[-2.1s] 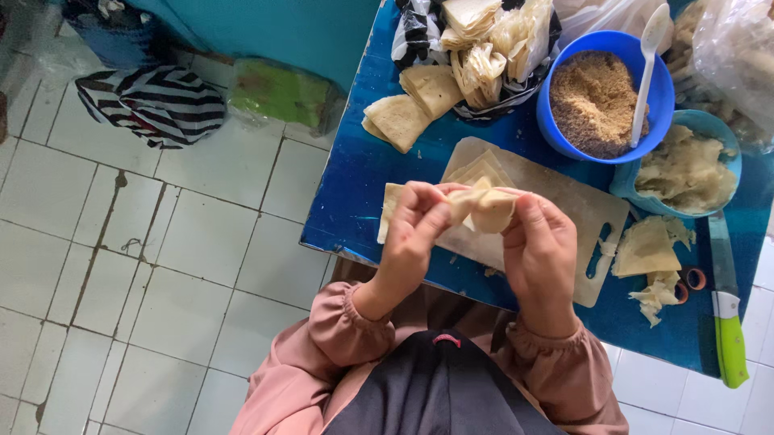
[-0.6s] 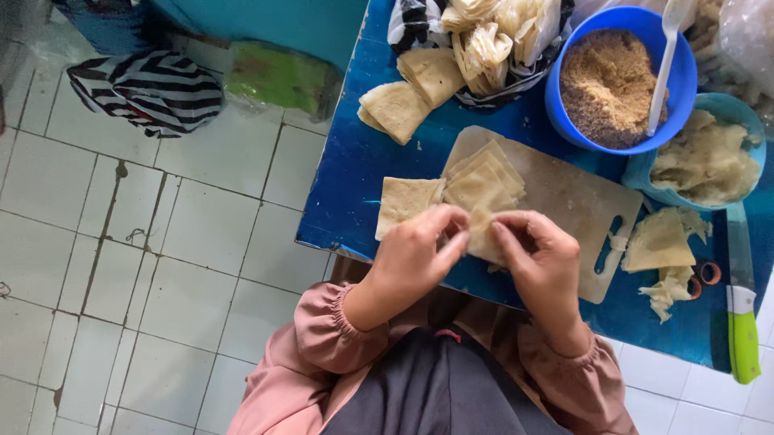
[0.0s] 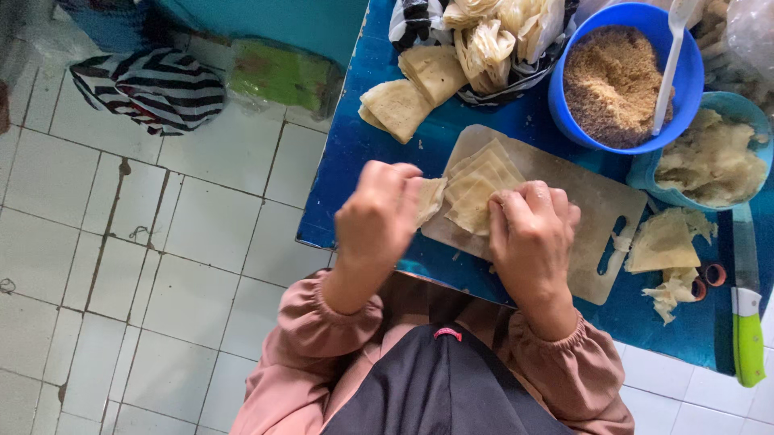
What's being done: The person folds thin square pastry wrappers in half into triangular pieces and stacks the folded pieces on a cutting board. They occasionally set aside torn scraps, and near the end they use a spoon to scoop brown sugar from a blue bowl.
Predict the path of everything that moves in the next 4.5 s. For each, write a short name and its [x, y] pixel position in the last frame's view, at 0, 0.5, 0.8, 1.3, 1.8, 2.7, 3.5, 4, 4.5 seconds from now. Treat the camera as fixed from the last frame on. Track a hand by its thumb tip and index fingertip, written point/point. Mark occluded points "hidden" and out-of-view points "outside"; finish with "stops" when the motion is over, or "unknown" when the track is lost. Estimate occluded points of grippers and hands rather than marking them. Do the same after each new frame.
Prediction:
thin pastry wrapper: [476, 210] [492, 220] stops
small stack of pastry wrappers: [423, 201] [400, 199] [430, 185] [438, 190] [437, 222] [552, 236] [529, 259] [495, 234] [560, 248]
thin pastry wrapper: hidden hidden hidden hidden [503, 203] [605, 223] stops
left hand: [424, 185]/[415, 175] [380, 169]/[379, 149] [393, 164]/[396, 128] [368, 151]/[378, 130] [429, 217]/[425, 207] [515, 236]/[532, 219] [500, 244]/[509, 236] [451, 212]/[471, 200] [516, 285]/[534, 248]
right hand: [494, 205]/[498, 201] [418, 211]/[419, 203] [462, 175]/[458, 174] [479, 169]/[474, 168] [557, 182]/[545, 176] [622, 265]/[669, 244] [550, 254]/[548, 250] [651, 245]/[671, 240] [560, 257]/[554, 248]

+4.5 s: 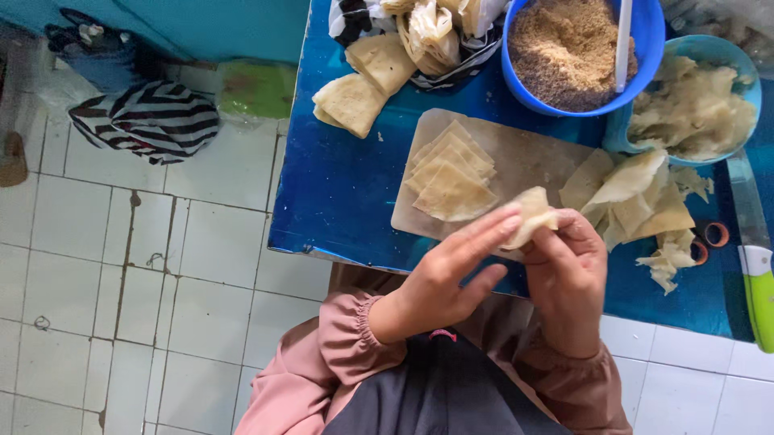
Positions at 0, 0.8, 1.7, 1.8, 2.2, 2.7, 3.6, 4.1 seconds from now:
small stack of pastry wrappers: [530, 217] [502, 250] [387, 265] [398, 274] [448, 265] [508, 241] [580, 215] hidden
torn pastry wrapper: hidden hidden [497, 280] [516, 279] [631, 207] [645, 200] hidden hidden
large pastry wrapper scrap: [666, 213] [666, 213] [666, 213] [666, 213] [666, 213] [666, 213] [694, 230] [715, 243]
left hand: [495, 264]/[504, 222] [489, 263]/[484, 249] [369, 229]/[380, 223] [393, 232]/[411, 224] [451, 240]/[473, 228] [513, 284]/[522, 257] [555, 202]/[548, 184] [585, 207]/[601, 186]
right hand: [545, 229]/[538, 222] [528, 264]/[528, 254] [537, 281]/[532, 272] [540, 276]/[535, 265] [649, 216]/[673, 195] [533, 239]/[515, 226] [606, 211]/[603, 192] [734, 219]/[736, 217]

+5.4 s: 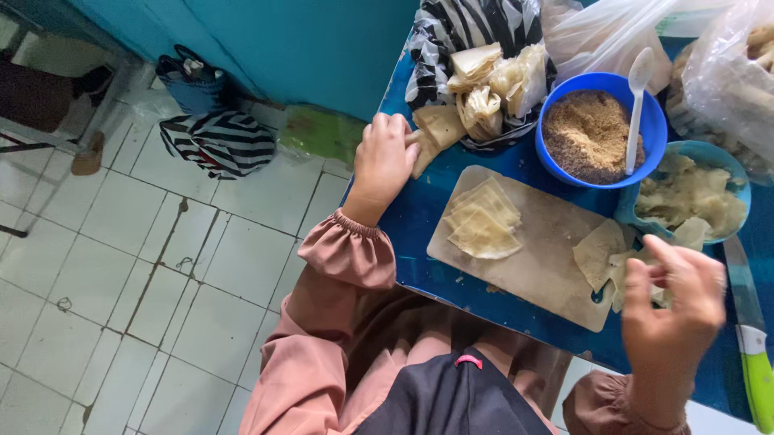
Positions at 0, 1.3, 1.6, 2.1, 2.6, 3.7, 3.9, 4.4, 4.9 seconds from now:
thick stack of fan-shaped pastry wrappers: [418, 150] [438, 240] [468, 245] [497, 273] [488, 272] [500, 283] [499, 272] [415, 250] [445, 285]
torn pastry wrapper: hidden [496, 238] [651, 248] [635, 266] stops
thin pastry wrapper: hidden hidden hidden hidden hidden hidden hidden [543, 286] [471, 289]
left hand: [419, 148]/[405, 132] [437, 235]/[449, 225] [453, 245]/[469, 229] [484, 290]/[495, 264] [479, 287]/[486, 258] [485, 296]/[485, 281] [489, 307]/[486, 280] [412, 246]/[428, 238] [464, 290]/[471, 284]
right hand: [640, 271]/[652, 251] [526, 241]/[511, 227] [633, 264]/[637, 257] [507, 292]/[513, 278] [537, 276]/[533, 270] [572, 278]/[578, 270] [500, 297]/[513, 286] [564, 288]/[574, 286] [514, 290]/[507, 263]

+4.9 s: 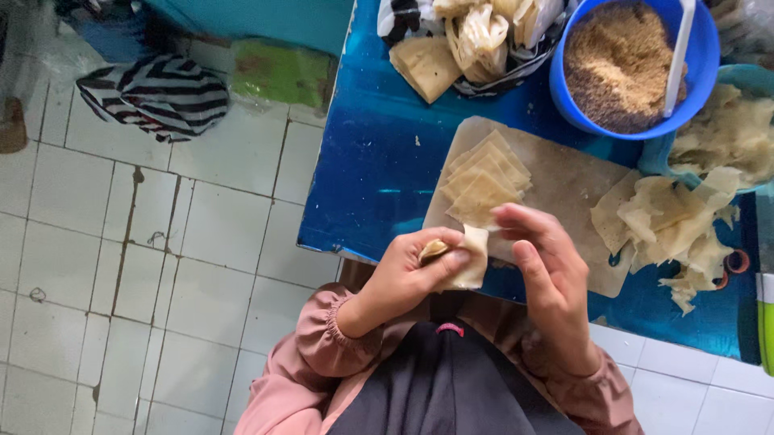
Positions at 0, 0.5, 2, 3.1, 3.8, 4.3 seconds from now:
thick stack of fan-shaped pastry wrappers: [445, 256] [455, 223] [437, 239] [429, 232] [448, 236] [447, 227]
thin pastry wrapper: [473, 254] [479, 214] [476, 201] stops
left hand: [466, 256]/[472, 247] [462, 215]/[456, 206] [452, 236]/[458, 224] [395, 208]/[432, 185] [442, 237]/[449, 192] [436, 232]/[446, 192]
right hand: [521, 251]/[513, 222] [492, 209]/[498, 206] [469, 280]/[461, 262] [479, 231]/[483, 222] [473, 238]/[471, 234] [445, 256]/[457, 232]

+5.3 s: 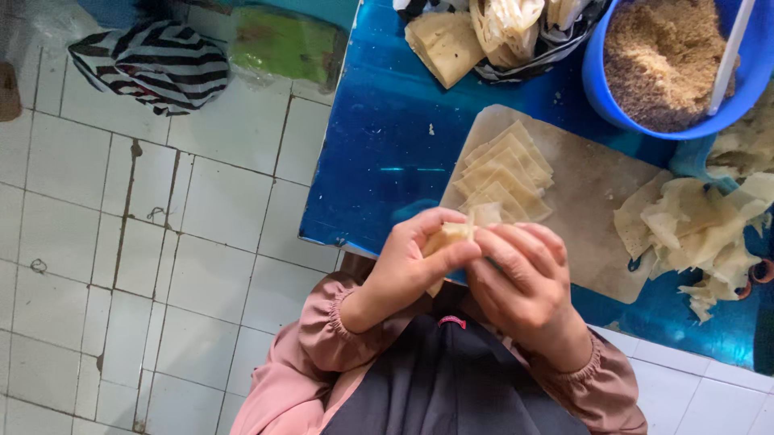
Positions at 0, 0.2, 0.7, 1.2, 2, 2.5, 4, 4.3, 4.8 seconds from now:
thick stack of fan-shaped pastry wrappers: [445, 248] [445, 251] [446, 257] [428, 251] [463, 244] [460, 241] [467, 240] [491, 249] [476, 250]
thin pastry wrapper: hidden [481, 236] [487, 256] [481, 231] [494, 226] stops
left hand: [465, 250]/[470, 230] [458, 245]/[469, 232] [469, 262]/[459, 248] [438, 244]/[440, 233] [463, 258]/[460, 195] [452, 242]/[445, 185] [427, 225]/[473, 197] [452, 239]/[494, 201] [478, 267]/[486, 215]
right hand: [476, 263]/[473, 255] [533, 258]/[520, 232] [506, 262]/[514, 252] [498, 233]/[501, 225] [479, 261]/[477, 253] [482, 260]/[475, 256] [658, 250]/[692, 231] [605, 266]/[628, 265] [506, 269]/[501, 266]

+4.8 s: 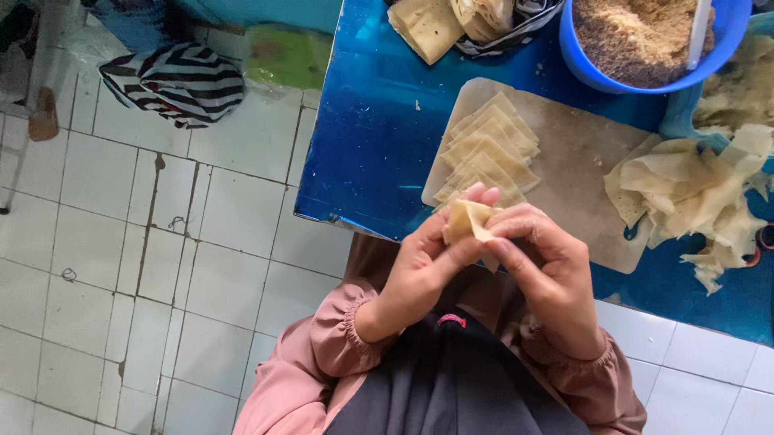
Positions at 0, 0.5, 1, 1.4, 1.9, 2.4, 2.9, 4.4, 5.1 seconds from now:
thick stack of fan-shaped pastry wrappers: [469, 226] [389, 156] [370, 167] stops
thin pastry wrapper: hidden [558, 214] [450, 235] [473, 228] [479, 230] [474, 223] stops
left hand: [470, 241]/[478, 191] [379, 147]/[358, 103] [445, 220]/[460, 207] [464, 225]/[467, 196] [456, 226]/[454, 213] [438, 225]/[439, 203] [443, 220]/[442, 199] [462, 195]/[457, 188] [464, 199]/[457, 190]
right hand: [499, 243]/[494, 240] [608, 210]/[592, 199] [464, 271]/[465, 243] [498, 234]/[502, 225] [520, 238]/[536, 225] [752, 191]/outside [761, 172]/outside [546, 216]/[498, 182] [541, 212]/[491, 190]

